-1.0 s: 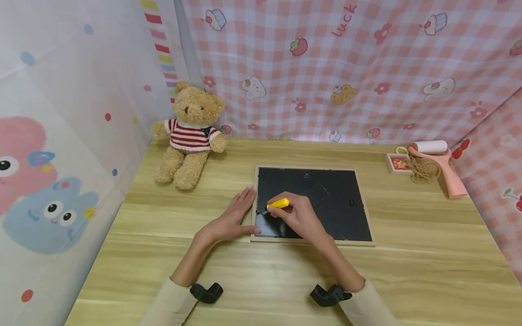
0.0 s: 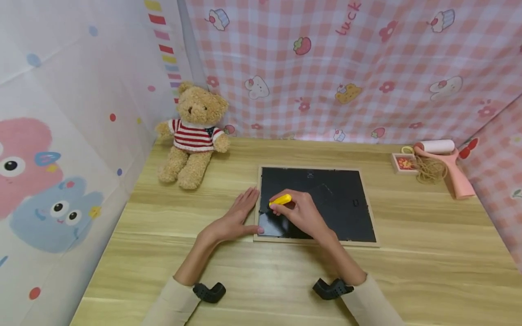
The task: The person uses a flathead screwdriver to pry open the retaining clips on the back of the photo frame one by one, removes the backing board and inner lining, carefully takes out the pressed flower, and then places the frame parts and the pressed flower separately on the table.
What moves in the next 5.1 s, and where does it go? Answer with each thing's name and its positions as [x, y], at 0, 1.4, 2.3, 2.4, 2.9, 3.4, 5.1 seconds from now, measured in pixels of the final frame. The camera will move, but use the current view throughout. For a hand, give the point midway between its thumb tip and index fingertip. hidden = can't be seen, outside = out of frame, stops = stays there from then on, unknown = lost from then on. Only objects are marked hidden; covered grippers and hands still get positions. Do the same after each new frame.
yellow-handled screwdriver: [277, 202] [277, 172] [271, 162] [267, 165] [280, 171] [272, 162] [432, 213]
right hand: [269, 204] [276, 172] [265, 168] [262, 169] [276, 171] [266, 167] [419, 214]

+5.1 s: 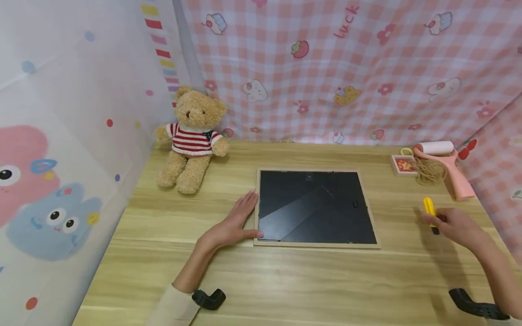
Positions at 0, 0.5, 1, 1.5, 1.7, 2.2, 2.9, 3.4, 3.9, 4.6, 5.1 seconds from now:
yellow-handled screwdriver: [432, 216] [438, 220] [447, 228] [463, 242] [463, 242] [463, 242] [463, 242] [463, 242] [434, 225] [479, 227] [489, 243]
wooden photo frame: [314, 206] [314, 206] [314, 206] [313, 207] [313, 209] [308, 216] [301, 221] [296, 219] stops
black backing board with stand: [314, 206] [314, 206] [314, 206] [313, 207] [313, 209] [308, 216] [301, 221] [296, 219] stops
left hand: [259, 211] [259, 210] [258, 208] [262, 171] [262, 174] [250, 189] [255, 221] [255, 229] [253, 211] [258, 202] [258, 202]

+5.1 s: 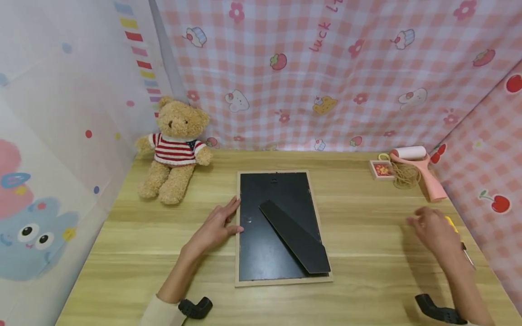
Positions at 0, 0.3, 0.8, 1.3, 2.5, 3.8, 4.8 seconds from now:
black backing board with stand: [279, 225] [279, 225] [279, 225] [280, 224] [279, 222] [292, 214] [390, 232]
left hand: [242, 210] [242, 208] [241, 205] [241, 209] [238, 214] [251, 199] [343, 220]
right hand: [401, 214] [303, 213] [284, 212] [284, 210] [310, 201] [327, 206] [415, 221]

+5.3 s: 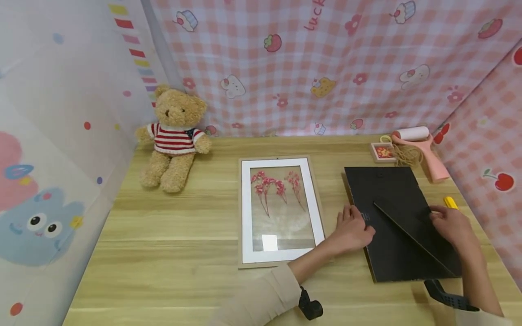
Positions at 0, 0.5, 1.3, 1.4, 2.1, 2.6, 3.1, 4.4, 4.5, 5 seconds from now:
pale pink pressed flower sprig: [294, 184] [294, 184] [294, 184] [294, 184] [295, 184] [293, 183] [289, 185] [315, 173] [321, 169] [349, 153]
left hand: [358, 213] [365, 214] [287, 185] [273, 185] [244, 202] stops

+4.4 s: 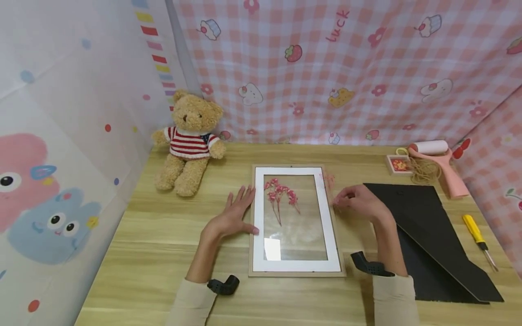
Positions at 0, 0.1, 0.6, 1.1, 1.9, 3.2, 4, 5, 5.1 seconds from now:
pale pink pressed flower sprig: [329, 184] [335, 180] [365, 164] [370, 157] hidden [367, 156] stops
small pink pressed flower sprig: [293, 199] [293, 199] [293, 199] [293, 199] [293, 199] [294, 200] [293, 196] [348, 165] [351, 163]
right hand: [332, 199] [337, 194] [363, 176] [370, 173] unknown

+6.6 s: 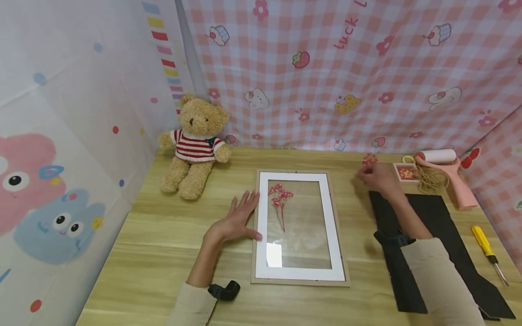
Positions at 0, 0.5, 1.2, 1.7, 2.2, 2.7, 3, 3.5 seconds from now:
large pink pressed flower bunch: [280, 201] [280, 201] [277, 200] [274, 199] [279, 190] [310, 176] [339, 164] [353, 161]
right hand: [350, 178] [284, 219] [285, 223] [286, 223] [288, 217] [315, 203] [341, 188] [356, 180]

